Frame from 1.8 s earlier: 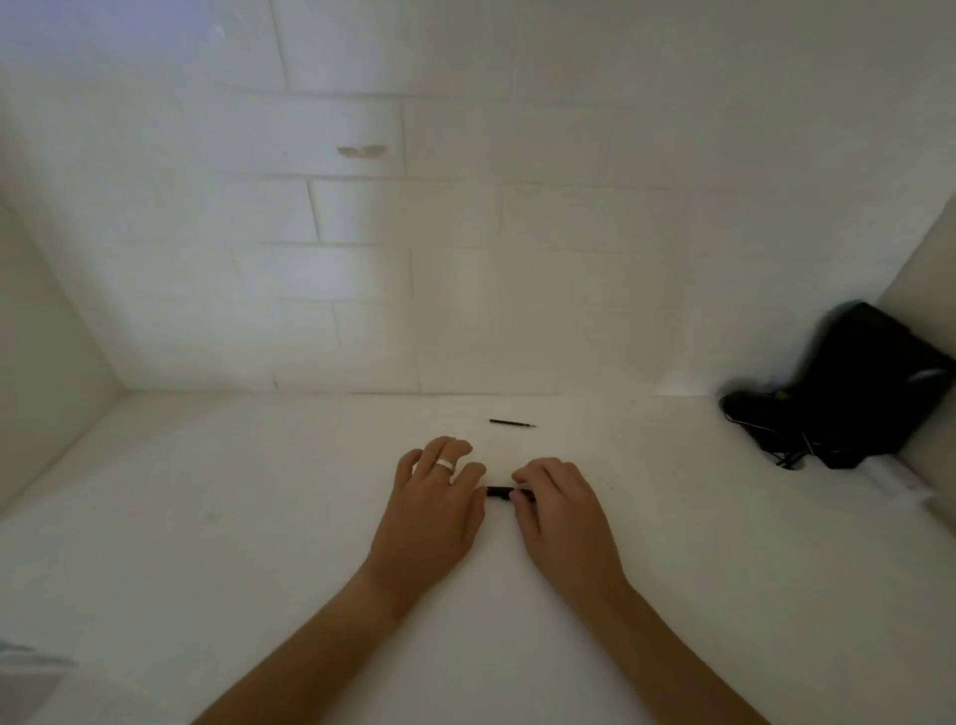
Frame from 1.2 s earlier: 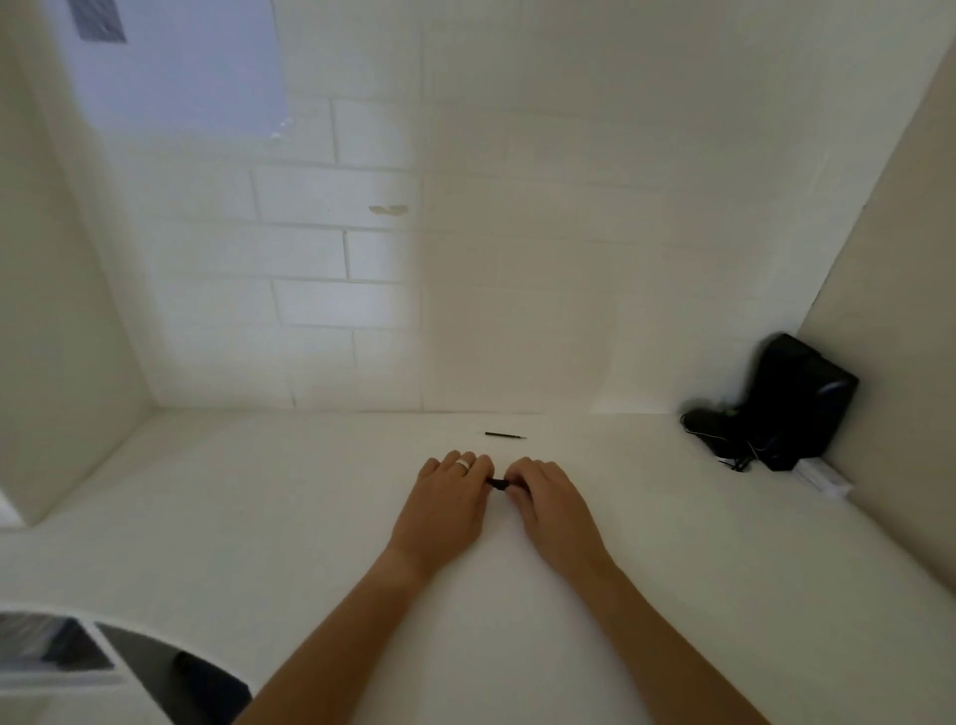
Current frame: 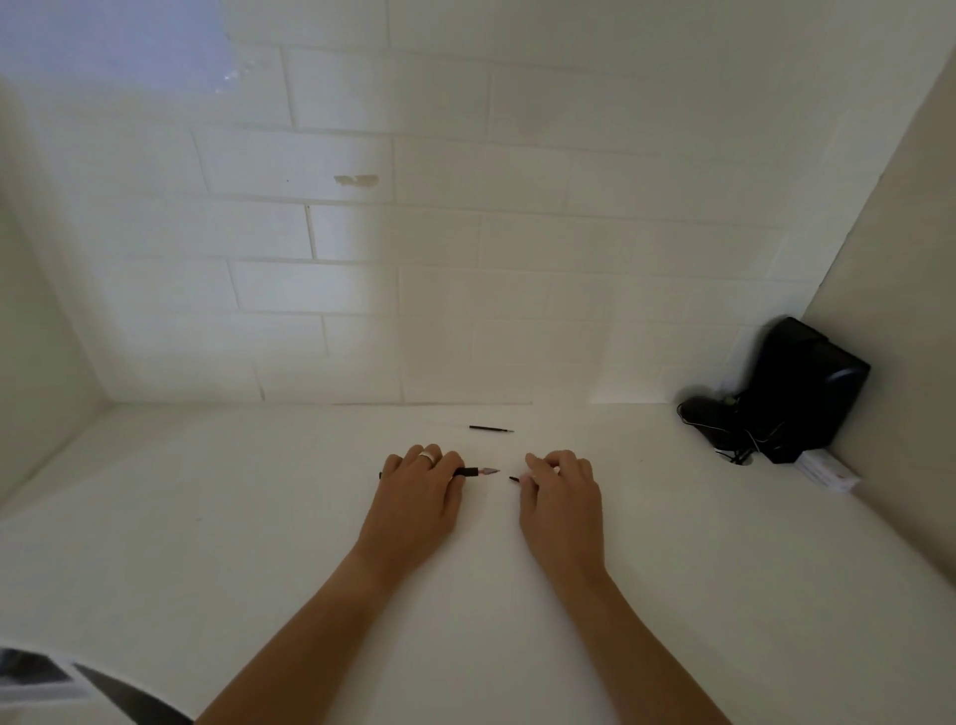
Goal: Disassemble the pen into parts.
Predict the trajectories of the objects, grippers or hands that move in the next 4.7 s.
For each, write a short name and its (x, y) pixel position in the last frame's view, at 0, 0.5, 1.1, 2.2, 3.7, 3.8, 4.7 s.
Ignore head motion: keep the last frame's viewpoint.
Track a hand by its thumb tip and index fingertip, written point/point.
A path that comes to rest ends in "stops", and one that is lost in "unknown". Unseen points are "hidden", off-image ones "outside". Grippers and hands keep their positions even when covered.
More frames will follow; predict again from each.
clear pen barrel with black grip: (460, 471) (471, 482) (470, 482) (450, 469) (454, 472) (454, 472) (430, 467)
small metal pen tip cone: (488, 471) (488, 484) (486, 482) (537, 446) stops
red ink refill: hidden hidden hidden (477, 470) (484, 472) (484, 470) (518, 438)
left hand: (451, 473)/(453, 480) (454, 477)/(458, 493) (441, 484)/(449, 497) (444, 470)/(457, 472) (449, 471)/(464, 470) (449, 471)/(464, 469) (412, 481)/(434, 469)
right hand: (532, 482)/(532, 469) (499, 474)/(497, 491) (493, 478)/(494, 478) (551, 451)/(537, 446) (550, 445)/(543, 438) (528, 446)/(521, 445) (550, 442)/(545, 445)

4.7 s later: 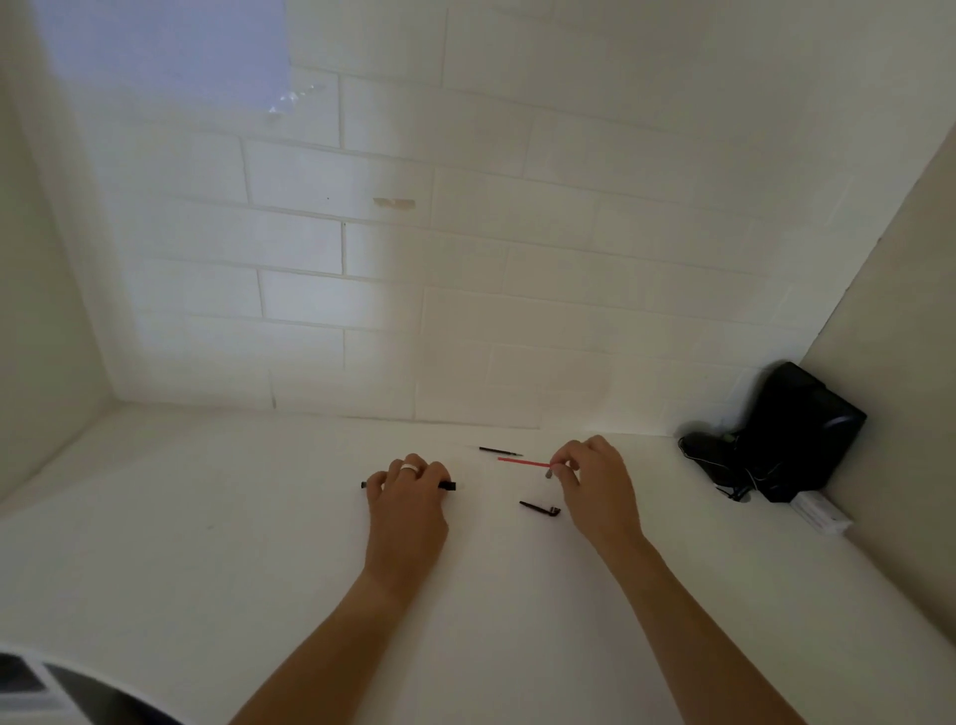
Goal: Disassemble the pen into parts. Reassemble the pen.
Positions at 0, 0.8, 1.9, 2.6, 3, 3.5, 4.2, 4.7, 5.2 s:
clear pen barrel with black grip: (442, 486) (450, 485) (412, 487) (442, 487) (454, 492) (454, 490) (458, 499) stops
small metal pen tip cone: (548, 474) (548, 474) (548, 474) (548, 474) (548, 474) (548, 474) (550, 473) (551, 472) (525, 470)
red ink refill: (527, 462) (478, 466) stops
black ink refill: (500, 451) (488, 448) (520, 489) (520, 488) (488, 495) stops
left hand: (423, 499)/(445, 488) (437, 488)/(457, 484) (451, 481)/(455, 488) (449, 483)/(457, 485) (464, 489)/(469, 494) (465, 489)/(471, 491) (473, 497)/(475, 501) stops
right hand: (560, 468)/(555, 471) (500, 435)/(492, 441) (538, 508)/(527, 495) (539, 507)/(526, 492) (506, 505)/(492, 487) (511, 498)/(508, 481) (550, 482)/(544, 478) (564, 471)/(563, 462) (537, 470)/(529, 464)

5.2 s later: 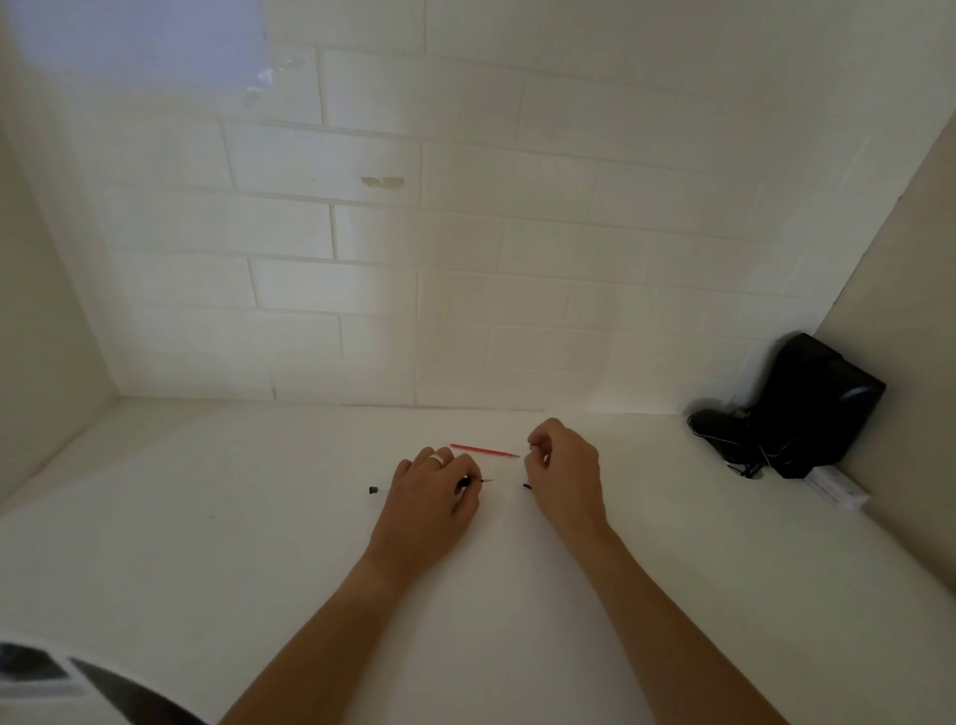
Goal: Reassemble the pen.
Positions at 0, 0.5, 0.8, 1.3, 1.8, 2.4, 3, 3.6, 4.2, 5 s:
pen cap with black clip: (527, 487) (527, 487) (527, 487) (527, 487) (527, 487) (527, 487) (527, 487) (536, 497) (543, 504) (524, 499)
small metal pen tip cone: (529, 453) (498, 480) (489, 483) (484, 483) hidden hidden hidden (499, 475) (488, 472) (494, 480)
left hand: (471, 481)/(472, 484) (471, 482)/(470, 488) (474, 485)/(475, 489) (477, 481)/(479, 488) (475, 482)/(479, 488) (476, 481)/(479, 490) (468, 480)/(482, 483) (473, 481)/(479, 467) (441, 483)/(460, 471) (452, 487)/(479, 474)
right hand: (541, 452)/(532, 447) (506, 480)/(498, 478) (492, 486)/(488, 482) (494, 482)/(489, 491) (498, 472)/(495, 483) (496, 472)/(495, 491) (496, 475)/(495, 497) (512, 466)/(515, 490) (541, 481)/(534, 488) (520, 475)/(507, 477)

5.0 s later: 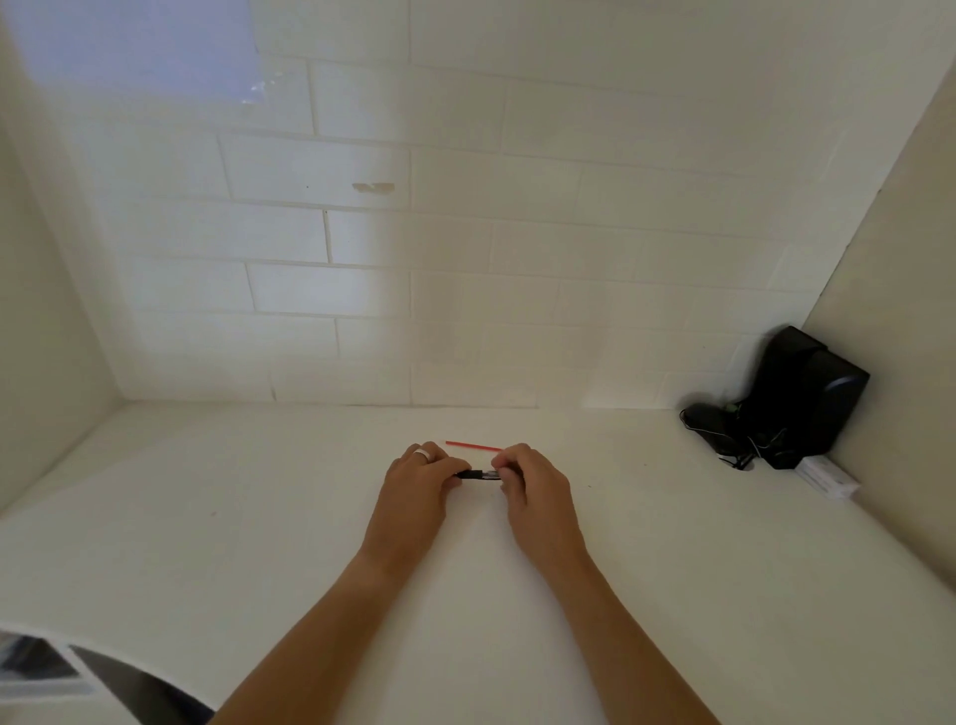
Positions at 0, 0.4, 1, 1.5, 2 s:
left hand: (446, 481)/(473, 469) (445, 474)/(465, 474) (457, 477)/(462, 487) (456, 478)/(464, 476) (457, 476)/(465, 476)
right hand: (512, 468)/(499, 471) (508, 471)/(494, 471) (503, 473)/(491, 475) (502, 482)/(492, 481) (500, 484)/(496, 485)

